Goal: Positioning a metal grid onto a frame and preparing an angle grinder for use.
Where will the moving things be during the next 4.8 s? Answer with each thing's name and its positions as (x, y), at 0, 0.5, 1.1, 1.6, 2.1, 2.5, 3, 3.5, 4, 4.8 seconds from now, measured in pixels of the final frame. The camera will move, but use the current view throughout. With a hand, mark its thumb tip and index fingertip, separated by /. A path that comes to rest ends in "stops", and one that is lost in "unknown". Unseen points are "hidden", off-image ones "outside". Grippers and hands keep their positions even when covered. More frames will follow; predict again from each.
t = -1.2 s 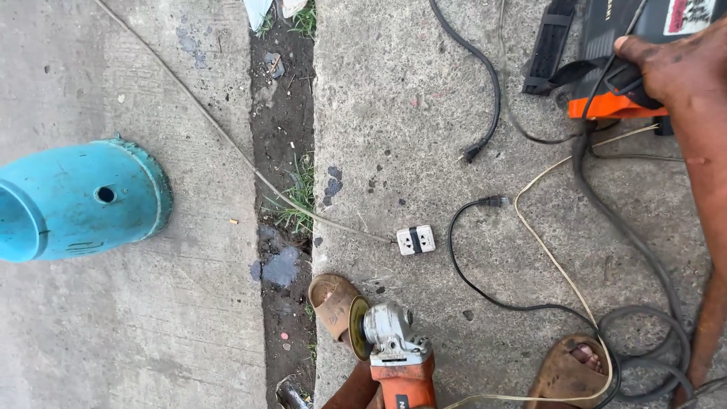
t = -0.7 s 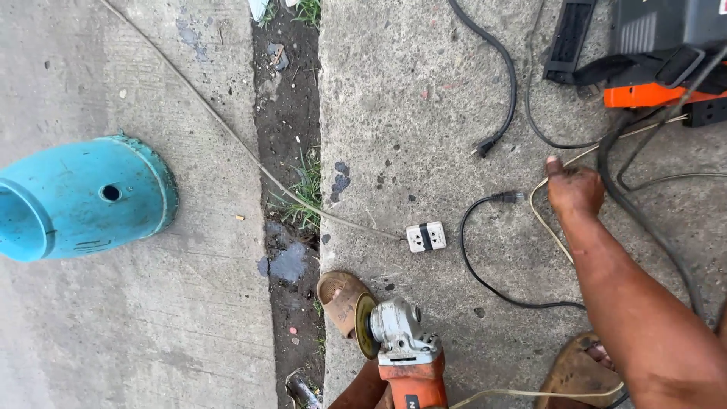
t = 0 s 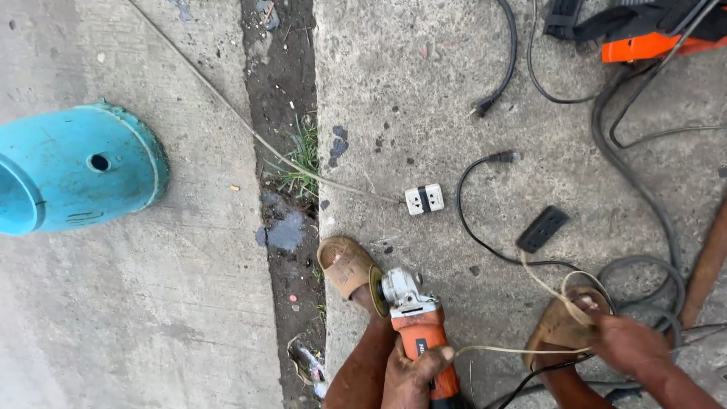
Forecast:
orange angle grinder: (418, 329) (431, 341) (379, 327) (378, 321) (382, 319) (385, 320) (382, 322) (375, 325) (374, 326) (371, 321)
cream extension cord with black socket strip: (565, 298) (543, 339) (509, 287) (505, 284) (505, 290) (488, 328) (488, 328) (474, 329) (469, 319) (471, 316)
left hand: (447, 347)/(434, 328) (456, 367)/(455, 328) (399, 331)/(391, 315) (401, 327)/(394, 307) (403, 328)/(402, 315) (408, 332)/(401, 315) (405, 331)/(395, 314) (402, 338)/(396, 321) (399, 336)/(393, 323) (395, 332)/(391, 321)
right hand: (586, 340)/(592, 332) (435, 335)/(428, 344) (432, 229)/(436, 219) (428, 221)/(436, 212) (445, 244)/(442, 236) (483, 188)/(487, 192) (465, 198)/(482, 191) (415, 251)/(416, 237) (427, 224)/(425, 207) (430, 217)/(423, 201)

